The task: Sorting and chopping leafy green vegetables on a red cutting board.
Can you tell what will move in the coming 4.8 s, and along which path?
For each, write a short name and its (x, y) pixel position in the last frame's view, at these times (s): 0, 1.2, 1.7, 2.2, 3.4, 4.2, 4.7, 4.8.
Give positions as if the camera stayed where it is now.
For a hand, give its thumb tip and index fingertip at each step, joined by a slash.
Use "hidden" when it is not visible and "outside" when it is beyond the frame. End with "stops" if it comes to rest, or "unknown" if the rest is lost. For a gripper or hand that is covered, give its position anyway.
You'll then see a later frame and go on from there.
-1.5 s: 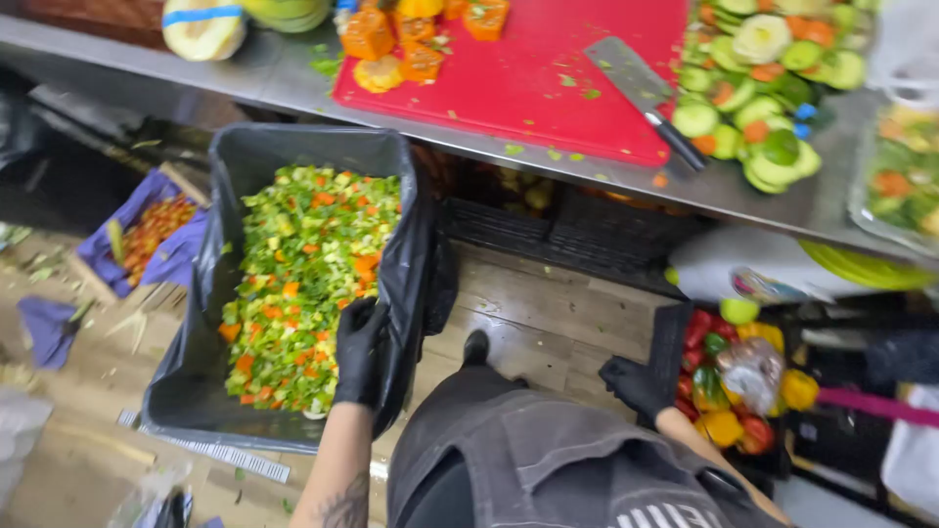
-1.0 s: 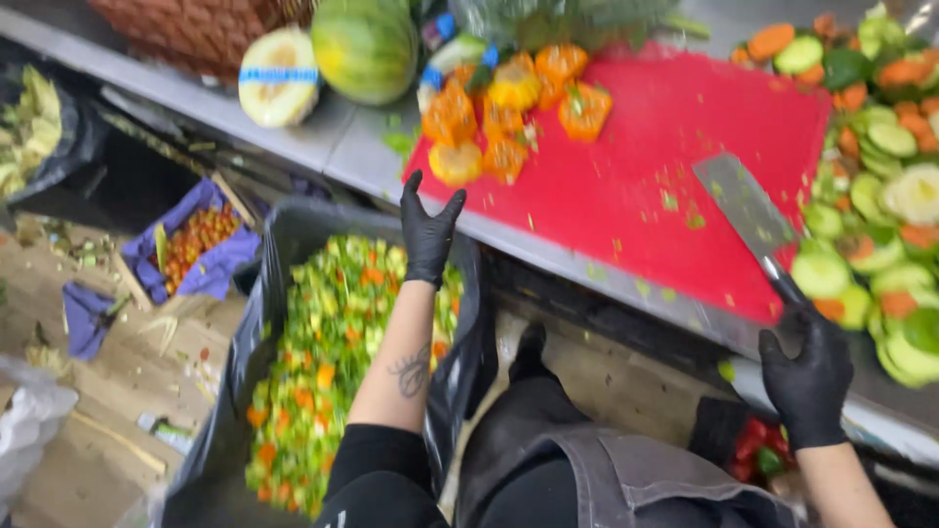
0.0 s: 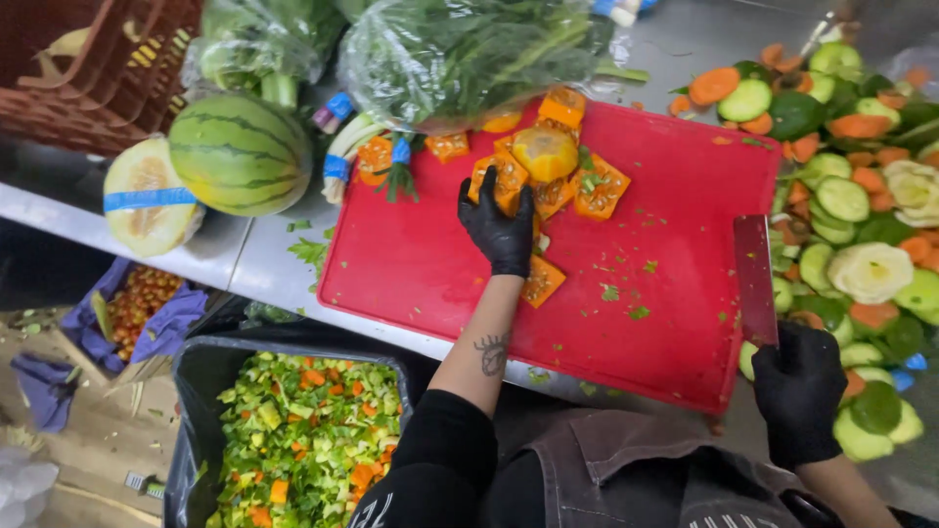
cleaver with black handle: (756, 293) (898, 377) outside hidden (778, 312) (805, 360) (731, 303) (715, 298)
bunch of leafy chard: (462, 62) (462, 62) (462, 62) (462, 62) (462, 62) (462, 62) (491, 53) (492, 60)
clear plastic bag: (462, 62) (462, 62) (462, 62) (462, 62) (462, 62) (462, 62) (483, 55) (484, 62)
small seeded pumpkin chunk: (448, 144) (448, 144) (448, 144) (609, 126) (710, 205) stops
large seeded pumpkin chunk: (499, 179) (783, 206) (839, 152) (829, 154) stops
square pumpkin slice: (540, 280) (713, 312) (752, 285) (789, 260) stops
round yellow pumpkin end: (546, 151) (769, 110) stops
smooth orange pumpkin chunk: hidden (602, 73) (602, 73) (602, 73) (604, 66) (702, 65) stops
angular seeded pumpkin chunk: hidden (642, 138) (642, 138) (648, 127) (773, 194) stops
left hand: (529, 190)/(492, 169) (734, 345)/(712, 257) (866, 260)/(832, 171) (675, 133)/(611, 100) (617, 100)/(559, 76) (648, 61)/outside (478, 81)/(451, 31) (476, 83)/(449, 34)
right hand: (765, 349)/(770, 338) (897, 439)/(907, 434) outside unknown

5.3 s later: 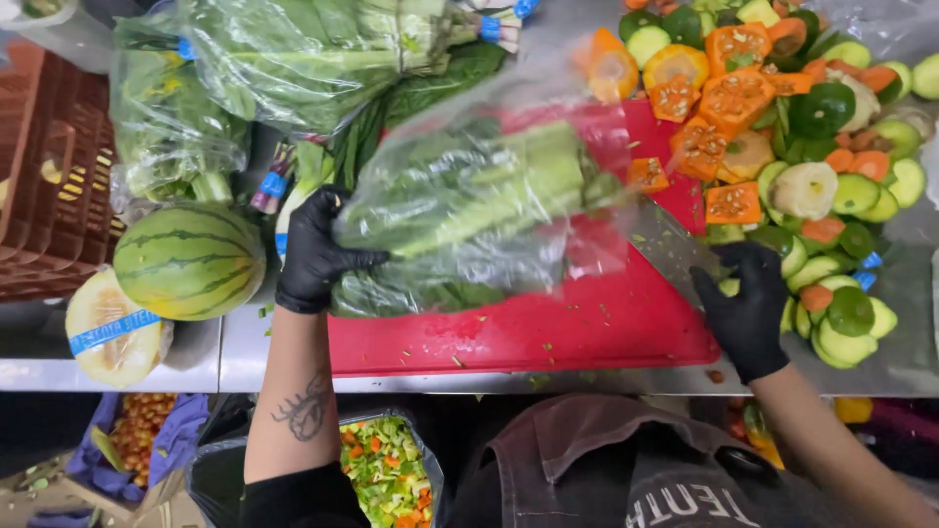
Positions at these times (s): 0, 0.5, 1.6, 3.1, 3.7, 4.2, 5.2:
cleaver with black handle: (678, 261) (757, 320) stops
bunch of leafy chard: (469, 213) (567, 266) outside outside (936, 180) (648, 205) (560, 292)
clear plastic bag: (481, 205) (569, 259) (899, 119) (928, 63) (933, 130) (938, 208) (938, 208)
left hand: (389, 256)/(360, 203) (508, 281)/(491, 238) outside outside (806, 316)/(803, 216) (581, 298)/(572, 245) (571, 363)/(557, 332)
right hand: (697, 275)/(717, 257) (634, 300)/(636, 222) outside outside (902, 323)/(921, 258) (688, 326)/(739, 253) (617, 320)/(616, 257)

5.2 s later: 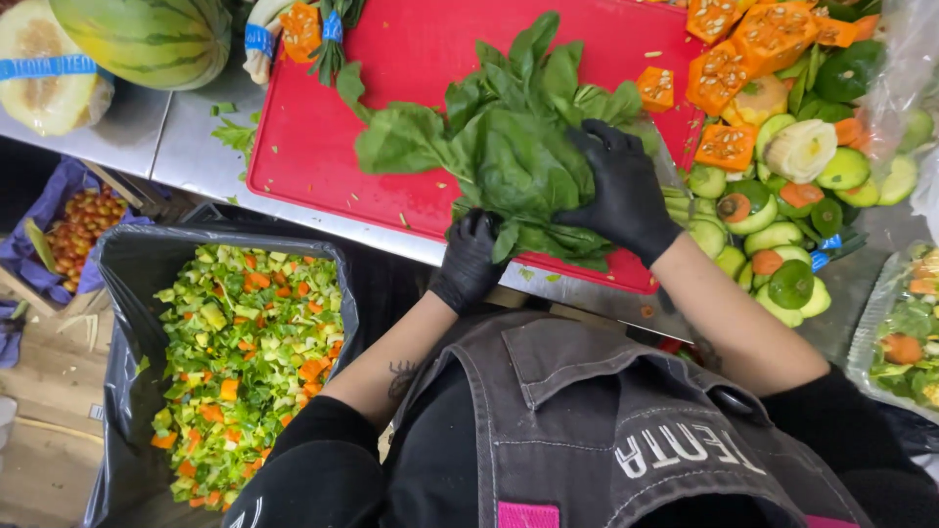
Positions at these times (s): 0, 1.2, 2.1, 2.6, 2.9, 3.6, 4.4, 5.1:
bunch of leafy chard: (521, 158) (534, 159) (524, 183) (532, 186) (523, 190) (507, 202) (509, 216) (475, 150)
left hand: (512, 254)/(508, 217) (562, 259)/(606, 203) (541, 296)/(558, 274) (535, 294)/(537, 254) (539, 304)/(538, 261) (537, 298)/(551, 253) (462, 252)/(467, 230) (463, 260)/(425, 188)
right hand: (566, 202)/(587, 128) (636, 266)/(646, 239) (577, 219)/(604, 157) (643, 156)/(643, 158) (647, 164)/(651, 135) (557, 280)/(537, 257) (637, 262)/(622, 220) (570, 188)/(570, 148)

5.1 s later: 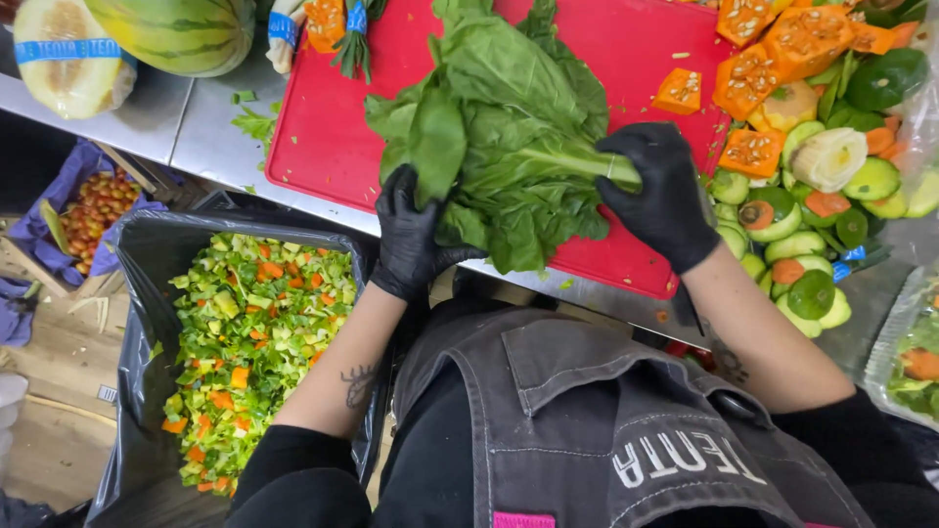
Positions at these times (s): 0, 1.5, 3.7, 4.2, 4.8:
bunch of leafy chard: (499, 147) (512, 153) (497, 122) (496, 126) (497, 161)
left hand: (480, 257)/(445, 183) (487, 207)/(470, 143) (562, 198)/(566, 147) (548, 227)/(527, 191) (496, 233)/(500, 200)
right hand: (593, 189)/(596, 148) (646, 139)/(649, 111) outside (557, 183)/(557, 153) (546, 222)/(560, 129)

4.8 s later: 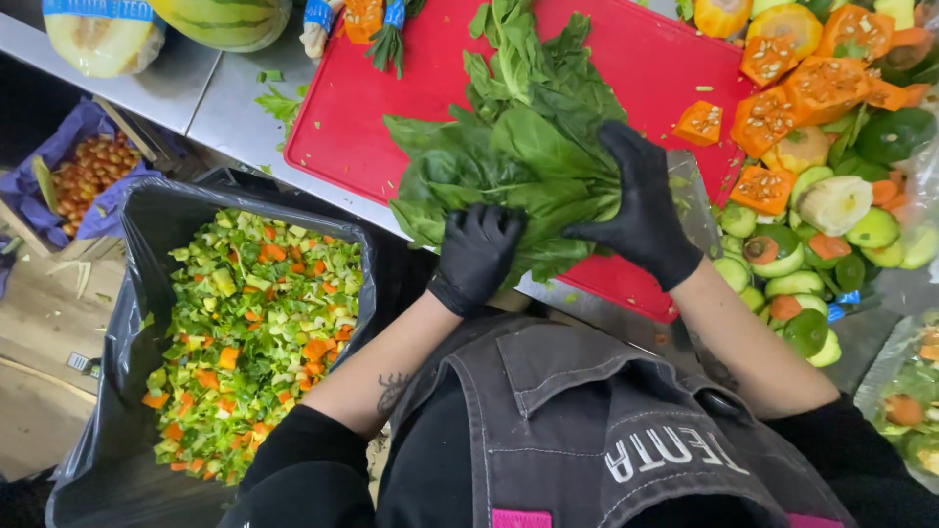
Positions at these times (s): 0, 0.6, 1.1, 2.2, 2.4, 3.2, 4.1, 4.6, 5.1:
cleaver with black handle: (693, 208) (693, 208) (693, 208) (693, 208) (693, 208) (693, 208) (718, 215) (825, 198) (731, 198)
bunch of leafy chard: (521, 169) (517, 180) (515, 173) (533, 147) (518, 143) (475, 114) (537, 158) (543, 170) (542, 170)
left hand: (510, 239)/(518, 208) (496, 308)/(492, 264) (510, 294)/(510, 246) (535, 201)/(582, 134) (542, 183)/(586, 132) (556, 191)/(615, 72) (592, 185)/(600, 136) (607, 225)/(627, 166) (608, 229)/(635, 169)
right hand: (564, 234)/(589, 145) (564, 256)/(553, 238) (537, 238)/(541, 161) (642, 239)/(711, 161) (611, 231)/(657, 139) (631, 187)/(625, 121) (700, 291)/(720, 263) (778, 295)/(792, 289) (708, 274)/(716, 281)

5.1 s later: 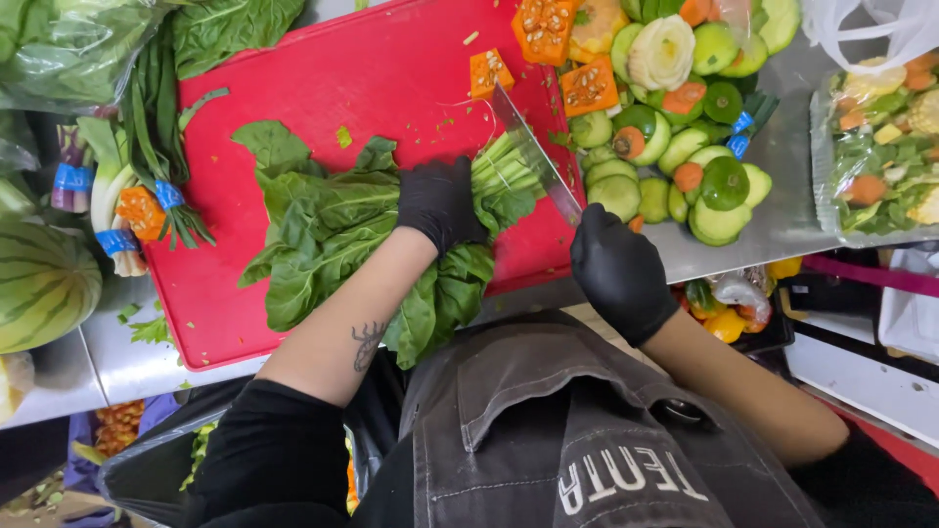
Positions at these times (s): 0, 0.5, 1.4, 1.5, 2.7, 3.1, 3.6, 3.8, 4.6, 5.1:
cleaver with black handle: (540, 158) (531, 160) (536, 134) (558, 93) (480, 111) (589, 90) (479, 50) (529, 10) (552, 89) (632, 83)
bunch of leafy chard: (384, 235) (380, 235) (383, 239) (383, 242) (380, 235) (385, 246) (366, 256) (365, 253) stops
left hand: (480, 236)/(463, 168) (478, 235)/(462, 169) (483, 239)/(463, 177) (485, 240)/(461, 177) (482, 236)/(461, 175) (485, 244)/(455, 182) (468, 241)/(422, 181) stops
right hand: (579, 228)/(591, 229) (557, 219)/(570, 217) (576, 186)/(583, 186) (589, 159)/(592, 162) (532, 172)/(535, 161) (623, 143)/(632, 147) (524, 101)/(532, 99) (562, 57)/(569, 57) (604, 130)/(609, 132) (658, 110)/(664, 112)

